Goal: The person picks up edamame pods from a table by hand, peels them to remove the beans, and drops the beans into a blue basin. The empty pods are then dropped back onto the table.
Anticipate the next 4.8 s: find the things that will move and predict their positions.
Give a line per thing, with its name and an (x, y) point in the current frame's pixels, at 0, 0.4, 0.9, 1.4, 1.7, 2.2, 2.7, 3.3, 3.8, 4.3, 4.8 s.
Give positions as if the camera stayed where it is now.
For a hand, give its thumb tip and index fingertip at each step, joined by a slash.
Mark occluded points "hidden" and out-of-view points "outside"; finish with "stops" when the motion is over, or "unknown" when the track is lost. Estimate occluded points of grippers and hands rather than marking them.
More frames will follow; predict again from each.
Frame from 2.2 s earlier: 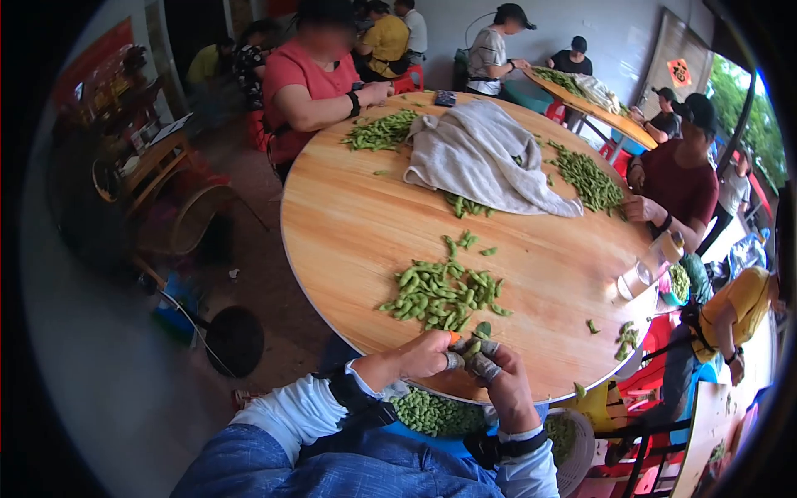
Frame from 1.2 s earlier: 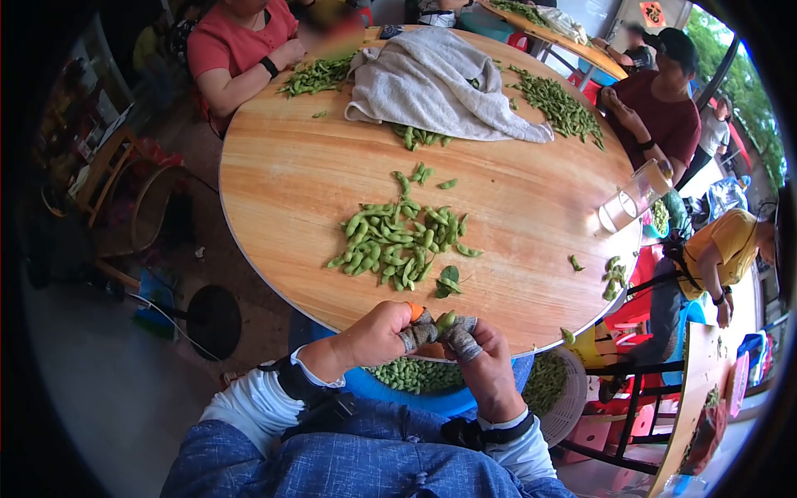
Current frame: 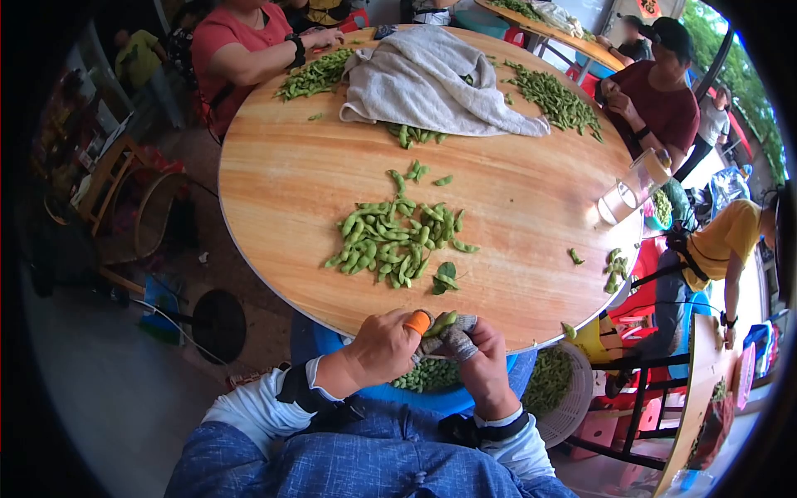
green edamame pod: (442, 324) (439, 322) (444, 327) (440, 327) (440, 328) (445, 333) (437, 341) (438, 334) (437, 331) stops
left hand: (425, 337)/(424, 327) (427, 330)/(428, 329) (429, 347)/(427, 330) (429, 342)/(427, 327) (422, 345)/(428, 323) (413, 345)/(418, 334) (419, 353)/(425, 342) (437, 343)/(441, 325) (425, 323)/(437, 320) (429, 321)/(441, 315) (428, 314)/(434, 316)
right hand: (450, 333)/(441, 324) (451, 338)/(442, 324) (459, 337)/(444, 325) (457, 337)/(446, 332) (456, 332)/(444, 327) (453, 335)/(443, 333) (449, 343)/(439, 336) (452, 344)/(451, 336) (447, 342)/(449, 332) (449, 344)/(450, 329) (468, 324)/(466, 312)

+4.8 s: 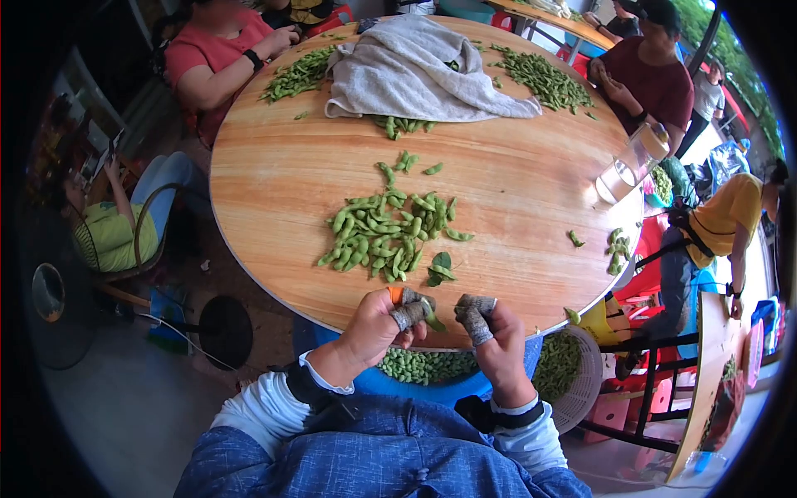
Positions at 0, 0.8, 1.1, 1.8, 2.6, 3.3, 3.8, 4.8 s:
green edamame pod: (432, 319) (436, 317) (447, 318) (443, 331) (436, 337) (433, 330) (441, 327) (433, 320)
left hand: (422, 307)/(429, 309) (428, 303)/(431, 305) (436, 318)/(443, 305) (428, 333)/(430, 328) (416, 348)/(425, 330) (438, 333)/(444, 328) (431, 324)/(439, 335) (432, 323)/(445, 318)
right hand: (464, 315)/(462, 303) (459, 317)/(461, 304) (457, 323)/(454, 307) (459, 332)/(447, 325) (452, 339)/(442, 333) (461, 329)/(451, 323) (468, 328)/(454, 319) (449, 334)/(450, 323)

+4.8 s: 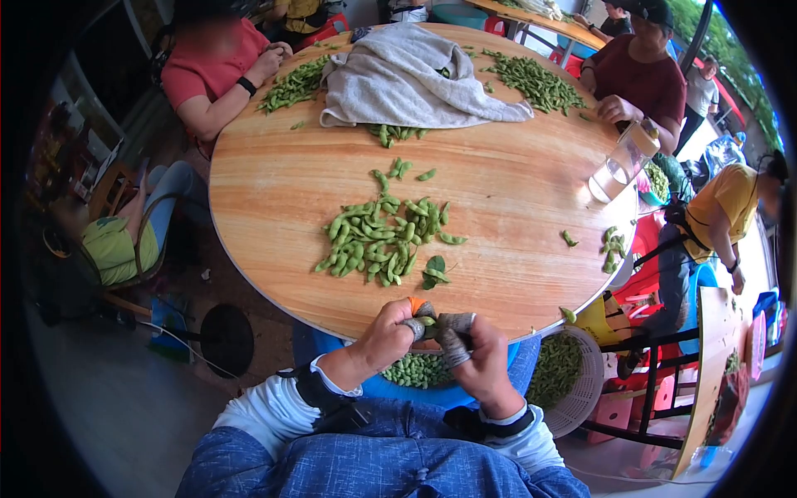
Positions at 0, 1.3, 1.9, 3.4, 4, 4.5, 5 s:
green edamame pod: (427, 321) (435, 328) (439, 329) (434, 326) (458, 319) (458, 317) (460, 325)
left hand: (426, 325)/(439, 320) (436, 335)/(452, 318) (436, 341)/(440, 324) (433, 338)/(440, 322) (450, 340)/(456, 319) (443, 340)/(446, 327) (428, 349)/(441, 323)
right hand: (443, 334)/(443, 324) (462, 329)/(455, 321) (448, 337)/(443, 325) (444, 341)/(440, 334) (477, 315)/(468, 321) (470, 325)/(462, 320) (465, 335)/(456, 330)

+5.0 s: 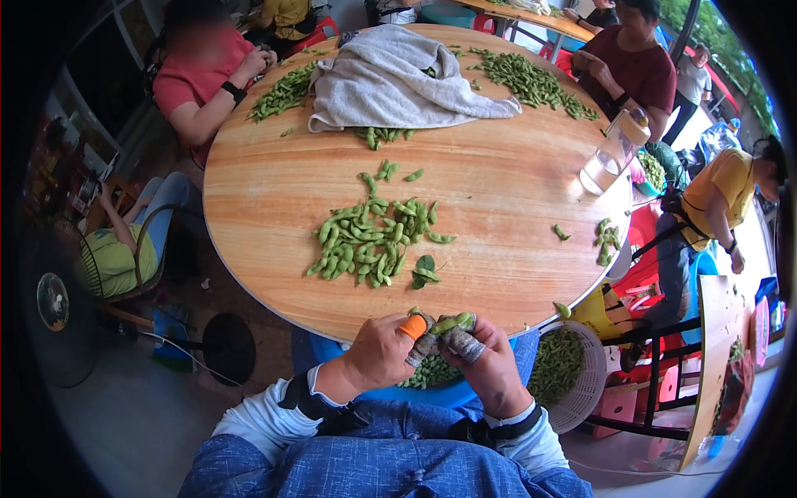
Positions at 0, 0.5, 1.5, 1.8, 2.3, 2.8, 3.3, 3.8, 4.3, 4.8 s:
green edamame pod: (448, 324) (448, 328) (442, 319) (438, 323) (431, 308) (427, 310) (424, 313) (427, 330) (423, 337) (418, 347)
left hand: (418, 348)/(429, 322) (418, 350)/(429, 322) (399, 299)/(411, 298) (429, 324)/(428, 314) (412, 299)/(414, 304) (424, 320)/(431, 310) (410, 320)/(423, 305) (426, 338)/(429, 326) (422, 333)/(422, 326) (415, 347)/(418, 341)
right hand: (453, 333)/(444, 328) (450, 332)/(440, 328) (445, 330)/(442, 334) (439, 335)/(440, 339) (447, 322)/(442, 311) (436, 328)/(434, 312) (437, 324)/(437, 315) (439, 345)/(436, 341) (430, 342)/(426, 335) (425, 351)/(423, 347)

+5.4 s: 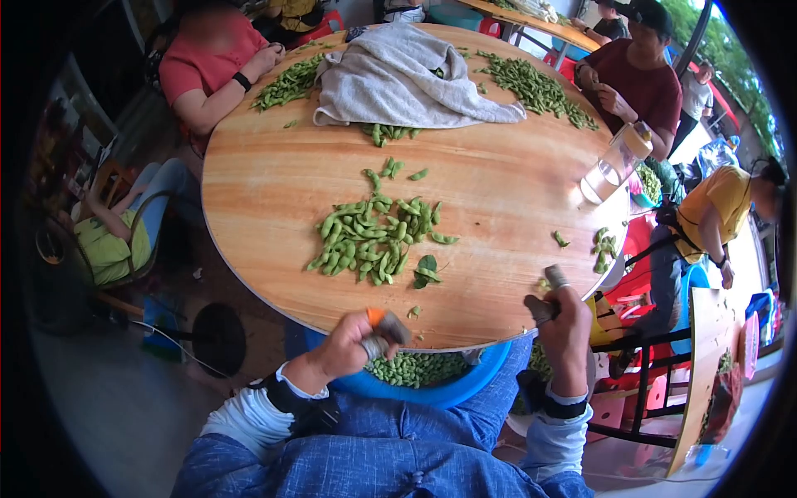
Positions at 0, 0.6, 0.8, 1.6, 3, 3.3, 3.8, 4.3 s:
green edamame pod: (443, 238) (443, 238) (443, 238) (444, 325) (435, 330) (435, 333) (438, 327) (427, 331)
dark green leaf: (425, 270) (507, 289) (595, 269) stops
left hand: (390, 343)/(405, 336) (410, 379)/(425, 367) (433, 286)/(438, 275) (436, 322)/(438, 325) (433, 342)/(432, 330) (423, 348)/(427, 331) (432, 334)/(437, 341) (429, 337)/(432, 346)
right hand: (526, 301)/(543, 284) (509, 287)/(509, 282) (568, 296)/(575, 279) (456, 325)/(450, 309) (447, 333)/(441, 324) (446, 341)/(437, 330) (445, 337)/(438, 329) (438, 343)/(430, 338)

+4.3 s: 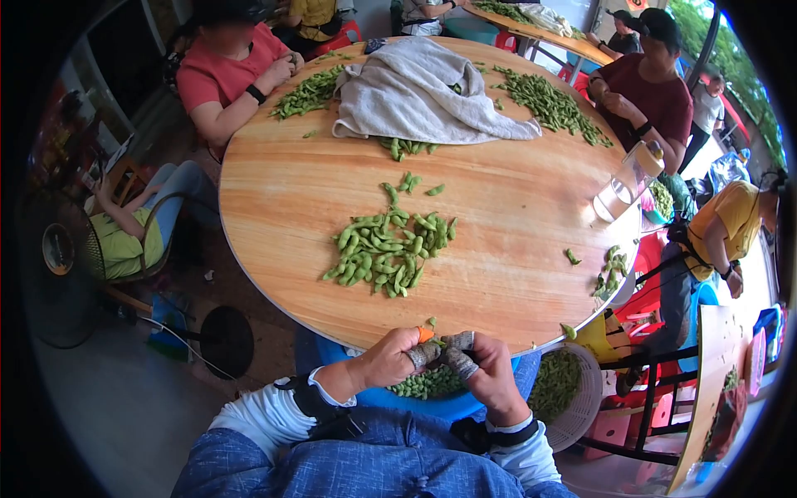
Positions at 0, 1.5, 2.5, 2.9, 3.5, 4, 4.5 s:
green edamame pod: (440, 344) (555, 327) stops
green edamame pod: (415, 278) hidden (454, 350) (453, 350) (449, 349) (432, 354) (432, 352)
left hand: (441, 350)/(443, 359) (424, 287)/(420, 282) (441, 355)/(449, 352) (443, 357)/(449, 354) (444, 363)/(446, 357) (447, 364)/(434, 358) (429, 344)/(429, 357)
right hand: (450, 356)/(442, 350) (496, 341)/(498, 328) (468, 360)/(460, 349) (463, 358)/(459, 345) (463, 357)/(453, 346) (448, 363)/(440, 354) (440, 361)/(434, 355)

